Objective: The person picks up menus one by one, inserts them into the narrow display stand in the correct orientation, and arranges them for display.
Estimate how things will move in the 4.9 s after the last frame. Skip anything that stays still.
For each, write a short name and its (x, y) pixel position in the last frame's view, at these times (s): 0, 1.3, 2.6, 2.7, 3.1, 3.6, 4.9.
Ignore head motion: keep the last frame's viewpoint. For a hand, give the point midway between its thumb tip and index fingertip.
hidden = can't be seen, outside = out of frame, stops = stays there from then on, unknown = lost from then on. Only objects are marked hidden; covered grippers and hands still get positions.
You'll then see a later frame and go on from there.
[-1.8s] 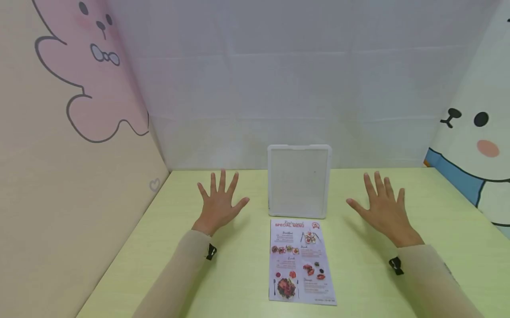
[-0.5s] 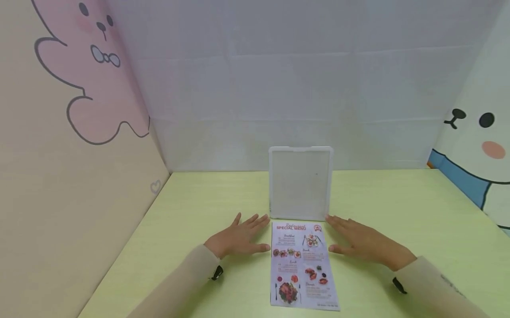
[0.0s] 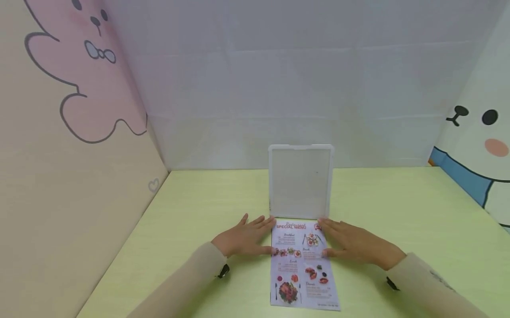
printed restaurant special menu sheet: (302, 260) (301, 258) (300, 254) (299, 253) (299, 249) (300, 247) (302, 222)
left hand: (275, 234) (279, 235) (277, 226) (278, 226) (281, 225) (281, 223) (281, 198)
right hand: (320, 236) (316, 237) (314, 241) (314, 239) (314, 236) (314, 233) (319, 208)

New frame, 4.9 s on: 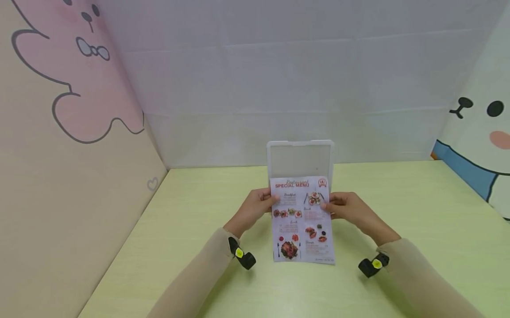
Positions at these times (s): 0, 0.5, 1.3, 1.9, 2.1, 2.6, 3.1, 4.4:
printed restaurant special menu sheet: (302, 220) (302, 213) (303, 201) (304, 193) (304, 192) (302, 185) (301, 178) (301, 162)
left hand: (281, 195) (281, 188) (282, 176) (281, 169) (281, 168) (281, 171) (279, 166) (279, 159)
right hand: (319, 205) (321, 198) (322, 189) (322, 184) (322, 182) (321, 176) (318, 176) (318, 163)

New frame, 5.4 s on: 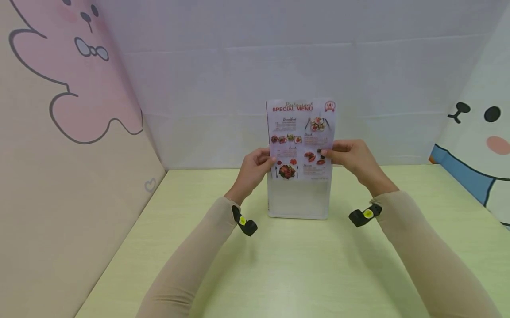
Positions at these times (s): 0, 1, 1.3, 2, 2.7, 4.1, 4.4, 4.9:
printed restaurant special menu sheet: (301, 143) (300, 126) (300, 125) (298, 114) stops
left hand: (275, 156) (274, 142) (272, 141) (273, 136) stops
right hand: (320, 150) (319, 140) (319, 137) (319, 131) stops

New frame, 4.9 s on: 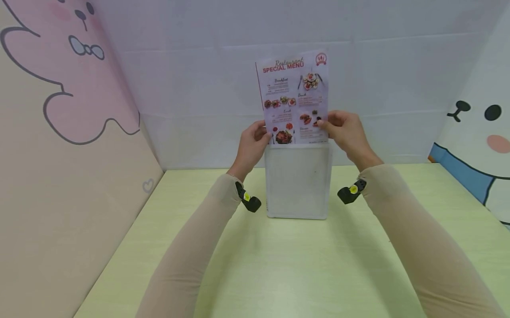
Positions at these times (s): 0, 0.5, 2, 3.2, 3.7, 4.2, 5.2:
printed restaurant special menu sheet: (295, 103) (296, 103) (296, 103) (300, 111) (301, 110) (302, 113) (301, 115)

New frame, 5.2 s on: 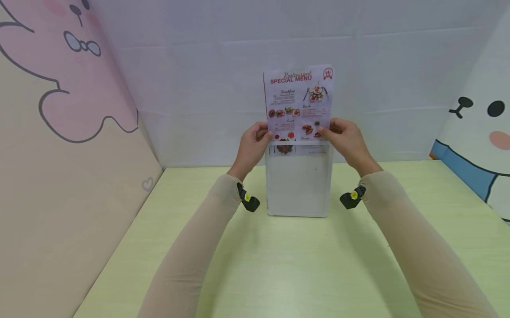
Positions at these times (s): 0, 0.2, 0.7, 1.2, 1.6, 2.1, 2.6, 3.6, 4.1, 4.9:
printed restaurant special menu sheet: (299, 114) (299, 114) (299, 116) (299, 117) (300, 118) (301, 120) (301, 120) (299, 125) (299, 126) (299, 130)

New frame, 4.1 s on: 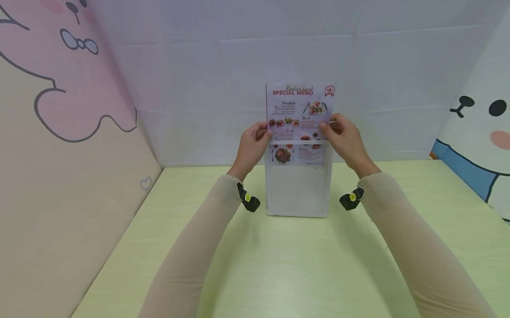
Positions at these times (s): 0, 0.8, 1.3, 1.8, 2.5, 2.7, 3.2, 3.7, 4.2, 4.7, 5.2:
printed restaurant special menu sheet: (299, 126) (299, 130) (298, 132) (298, 132) (298, 135) (298, 134) (298, 136) (298, 137) stops

